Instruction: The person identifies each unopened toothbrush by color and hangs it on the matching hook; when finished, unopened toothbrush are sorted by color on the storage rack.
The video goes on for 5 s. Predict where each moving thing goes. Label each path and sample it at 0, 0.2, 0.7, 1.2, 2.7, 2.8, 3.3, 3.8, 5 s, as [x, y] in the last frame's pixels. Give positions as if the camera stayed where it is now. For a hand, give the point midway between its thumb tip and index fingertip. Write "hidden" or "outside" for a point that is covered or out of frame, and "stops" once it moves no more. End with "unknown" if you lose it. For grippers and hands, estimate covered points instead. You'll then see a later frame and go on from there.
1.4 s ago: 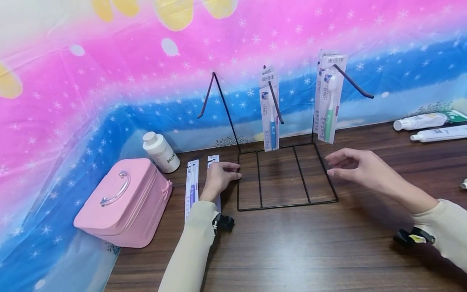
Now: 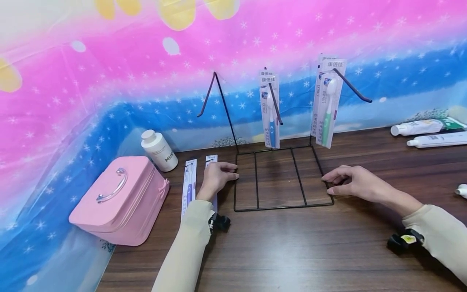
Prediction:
purple toothbrush in blister pack: [211, 185] [211, 185] [211, 185] [211, 187] [217, 179] [218, 176] [227, 157] [221, 144] [214, 138]
left hand: [234, 170] [233, 170] [227, 159] [210, 152] [216, 154] [217, 150] [224, 136] [214, 127] [204, 121]

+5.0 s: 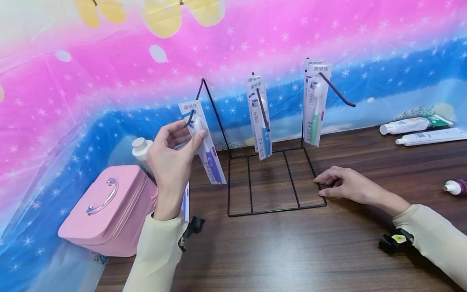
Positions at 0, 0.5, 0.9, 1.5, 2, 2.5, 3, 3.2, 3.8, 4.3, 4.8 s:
purple toothbrush in blister pack: [204, 144] [205, 130] [207, 125] [210, 119] stops
purple toothbrush in blister pack: [185, 198] [185, 198] [185, 198] [185, 198] [185, 198] [185, 198] [184, 196] [184, 195] [186, 196] [194, 192] [196, 184]
left hand: [193, 127] [197, 117] [199, 111] [197, 120] [182, 147] [176, 162] [182, 173] [181, 175] [184, 174] [190, 167] [191, 160]

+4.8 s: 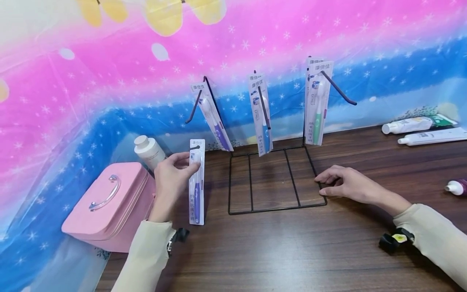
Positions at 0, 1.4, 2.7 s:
purple toothbrush in blister pack: [197, 182] [205, 150] hidden
left hand: [192, 158] [197, 132] unknown

